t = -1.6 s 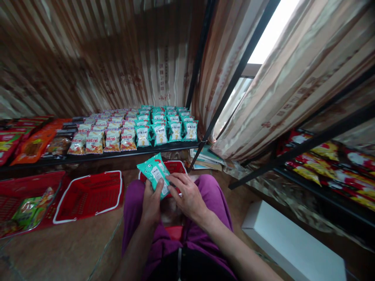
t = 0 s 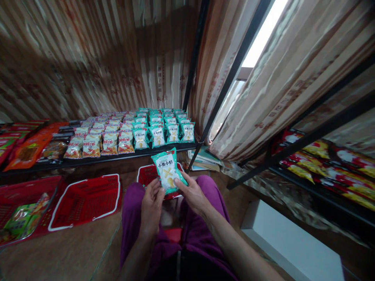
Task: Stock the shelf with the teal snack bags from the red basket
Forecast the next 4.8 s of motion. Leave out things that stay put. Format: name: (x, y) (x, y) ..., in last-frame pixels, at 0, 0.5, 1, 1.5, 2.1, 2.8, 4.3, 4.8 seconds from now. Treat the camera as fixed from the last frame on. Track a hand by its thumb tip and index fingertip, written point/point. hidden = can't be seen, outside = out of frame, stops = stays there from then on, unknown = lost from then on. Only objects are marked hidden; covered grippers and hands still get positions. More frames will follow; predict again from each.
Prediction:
teal snack bag: (168, 171) (169, 173) (174, 173) (178, 170) (179, 164) (180, 163) (177, 137) (177, 137)
left hand: (164, 186)/(159, 179) (170, 188)/(162, 181) (172, 188)/(166, 180) (174, 187)/(170, 180) (176, 179)/(172, 173) (177, 176)/(172, 174) (173, 148)/(173, 143) (175, 150)/(180, 142)
right hand: (175, 179)/(172, 172) (177, 180)/(173, 175) (180, 180)/(176, 177) (184, 176)/(179, 172) (187, 167)/(181, 169) (186, 170)/(182, 167) (182, 143)/(183, 137) (181, 144)/(182, 138)

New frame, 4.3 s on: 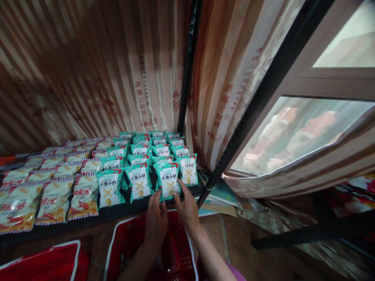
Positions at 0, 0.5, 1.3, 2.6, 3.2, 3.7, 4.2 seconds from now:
left hand: (162, 203)/(161, 191) (164, 208)/(172, 194) (171, 210)/(173, 197) (172, 206)/(175, 196) (171, 201)/(176, 196) (172, 205)/(175, 196) (171, 206)/(175, 196)
right hand: (176, 192)/(177, 180) (175, 194)/(176, 181) (176, 195)/(177, 183) (168, 136)/(166, 136) (165, 136)/(164, 137) (165, 134)/(165, 135) (162, 145)/(160, 146)

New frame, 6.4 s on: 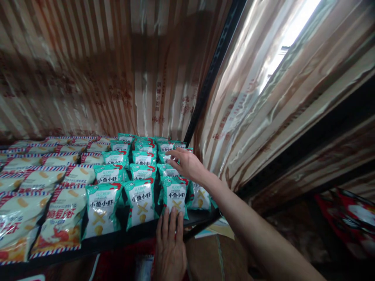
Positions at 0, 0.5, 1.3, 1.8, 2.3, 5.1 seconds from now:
right hand: (171, 161)/(167, 157) (180, 205)/(180, 187) (177, 200)/(172, 185) (176, 200)/(172, 184) (179, 200)/(176, 182) (164, 133)/(162, 134)

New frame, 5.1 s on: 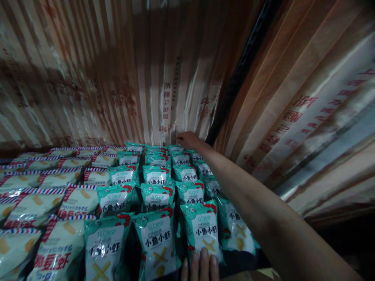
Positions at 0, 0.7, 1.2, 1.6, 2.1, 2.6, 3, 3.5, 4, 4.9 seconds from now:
teal snack bag: hidden (203, 231) (202, 232) (202, 236) (204, 238) (205, 237) (206, 238) (206, 239) (204, 239) (203, 243)
right hand: (177, 142)/(175, 143) (178, 158)/(170, 148) (181, 155)/(175, 148) (265, 242)/(258, 222) (233, 235)/(235, 212) (232, 236)/(232, 215) (227, 235)/(227, 214) (223, 238)/(237, 216) (221, 238)/(241, 218) (239, 263)/(241, 240)

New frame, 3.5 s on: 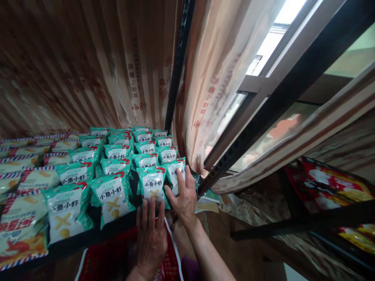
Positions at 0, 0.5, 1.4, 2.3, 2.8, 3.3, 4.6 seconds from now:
teal snack bag: (153, 186) (152, 187) (144, 194) stops
teal snack bag: (112, 198) (112, 198) (112, 196) (114, 194) (116, 193) stops
left hand: (162, 220)/(164, 204) (161, 222)/(164, 205) (127, 239)/(124, 219) (114, 236)/(117, 210) (117, 233)/(118, 210) (115, 232)/(117, 208) (121, 225)/(122, 204)
right hand: (168, 185)/(178, 169) (167, 186)/(178, 169) (161, 189)/(159, 173) (122, 154)/(120, 154) (123, 146)/(122, 147) (123, 143)/(117, 144) (113, 159)/(113, 159)

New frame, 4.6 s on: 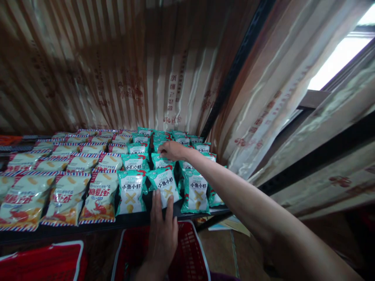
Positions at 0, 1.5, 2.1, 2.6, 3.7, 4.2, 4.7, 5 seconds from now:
left hand: (169, 217)/(173, 198) (163, 213)/(172, 193) (164, 213)/(173, 193) (164, 215)/(174, 195) (166, 214)/(174, 198) (171, 217)/(176, 204) (184, 230)/(198, 220) (197, 241)/(210, 228)
right hand: (162, 157)/(161, 157) (163, 156)/(160, 157) (163, 174)/(159, 173) (165, 173)/(160, 170) (195, 207)/(197, 192) (198, 207)/(202, 191) (196, 209)/(197, 191) (199, 209)/(200, 194)

